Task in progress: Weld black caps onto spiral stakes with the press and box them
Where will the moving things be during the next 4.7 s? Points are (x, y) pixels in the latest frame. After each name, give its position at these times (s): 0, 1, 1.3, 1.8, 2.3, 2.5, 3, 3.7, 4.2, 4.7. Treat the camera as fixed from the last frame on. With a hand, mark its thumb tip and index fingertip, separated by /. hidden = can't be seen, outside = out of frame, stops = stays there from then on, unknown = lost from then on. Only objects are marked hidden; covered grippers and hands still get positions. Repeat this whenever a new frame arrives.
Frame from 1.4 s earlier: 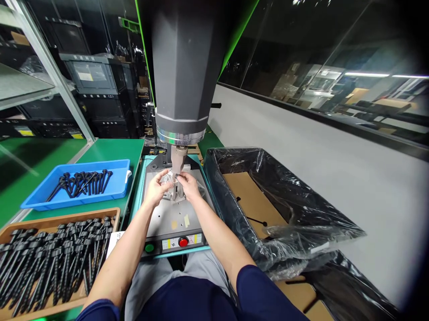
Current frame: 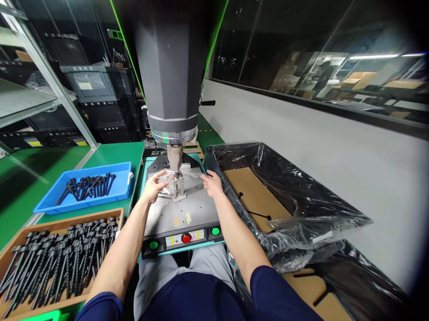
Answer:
black spiral stake with cap: (178, 185) (178, 185) (178, 185) (178, 185) (178, 185) (178, 185) (178, 185) (178, 183) (179, 183) (180, 213)
left hand: (169, 183)/(166, 171) (155, 209)/(144, 197) (152, 242)/(143, 230) (151, 245)/(144, 230) (171, 219)/(168, 209) (168, 199)/(165, 193) (170, 187)/(168, 184) (170, 180)/(168, 175) (168, 181)/(165, 171) (166, 193)/(158, 178)
right hand: (201, 175)/(206, 171) (217, 208)/(220, 203) (217, 228)/(221, 216) (218, 231)/(221, 216) (216, 232)/(221, 217) (220, 227)/(222, 218) (184, 214)/(184, 211) (183, 181)/(184, 174) (176, 180)/(176, 175) (177, 211)/(182, 205)

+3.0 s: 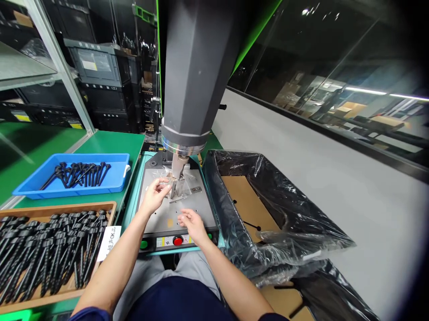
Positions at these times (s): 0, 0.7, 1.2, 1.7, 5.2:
black spiral stake with cap: (174, 188) (178, 183) (180, 183) (179, 215) hidden
left hand: (171, 187)/(168, 183) (171, 179)/(169, 173) (168, 180)/(166, 169) (165, 192)/(158, 175) (116, 253)/(120, 247)
right hand: (180, 216)/(180, 212) (183, 182)/(185, 175) (176, 179)/(177, 174) (175, 212)/(180, 206) (215, 209)/(218, 202)

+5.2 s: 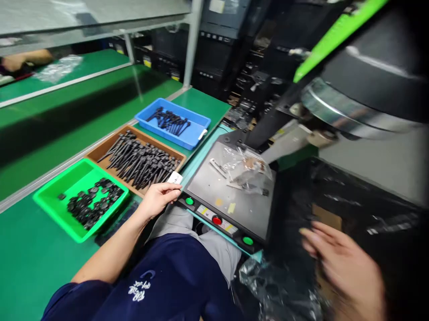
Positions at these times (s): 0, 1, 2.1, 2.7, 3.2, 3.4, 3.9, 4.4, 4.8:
black spiral stake with cap: (315, 245) (222, 216) (246, 186) (247, 167) (247, 167) (246, 167) (243, 168) stops
clear plastic film: (243, 168) (243, 168) (242, 164) (236, 156) (238, 157) (237, 157) (238, 160) stops
left hand: (181, 192)/(182, 190) (225, 197)/(221, 195) (248, 168)/(242, 161) (241, 157)/(238, 144) (241, 155)/(238, 144) (234, 156)/(233, 145) (231, 160)/(231, 149) (227, 160)/(227, 149) (225, 160)/(224, 150)
right hand: (297, 226)/(302, 221) (227, 210)/(223, 204) (265, 176)/(265, 170) (261, 160)/(263, 154) (262, 159)/(259, 156) (262, 168)/(265, 162) (289, 185)/(273, 182) (273, 181)/(276, 179) (272, 185)/(274, 181)

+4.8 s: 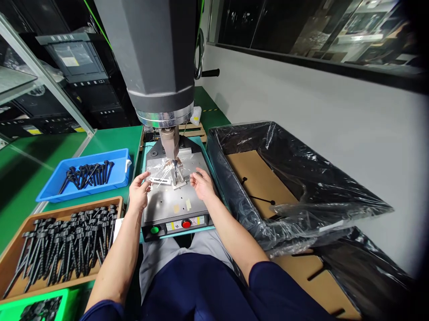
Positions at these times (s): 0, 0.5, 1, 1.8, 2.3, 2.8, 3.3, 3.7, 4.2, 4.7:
black spiral stake with cap: (175, 174) (175, 174) (175, 174) (175, 174) (175, 174) (175, 174) (179, 168) (182, 182) (181, 200) (172, 201)
left hand: (152, 181)/(148, 173) (143, 192)/(129, 185) (152, 230)/(142, 219) (172, 212)/(171, 206) (172, 190)/(166, 175) (167, 182)/(165, 174) (164, 181)/(163, 171) (163, 181)/(161, 173) (173, 207)/(175, 199) (173, 214)/(174, 210)
right hand: (193, 173)/(196, 169) (207, 180)/(208, 179) (217, 217)/(220, 205) (217, 217)/(221, 204) (202, 205)/(203, 200) (173, 182)/(174, 180) (174, 166)/(174, 160) (175, 173)/(180, 171) (171, 207)/(180, 197) (165, 208)/(170, 193)

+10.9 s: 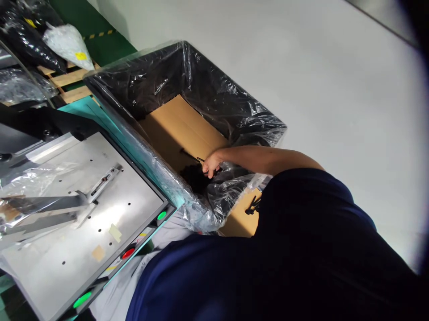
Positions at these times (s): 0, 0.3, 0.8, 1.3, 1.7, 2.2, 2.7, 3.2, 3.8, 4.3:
black spiral stake with cap: (191, 156) (191, 156) (185, 152) (163, 206) outside outside outside (86, 311) (84, 277) (81, 262)
clear plastic film: (27, 196) (27, 196) (27, 196) (27, 196) (27, 196) (27, 196) (27, 196) (27, 196) (27, 196) (25, 228)

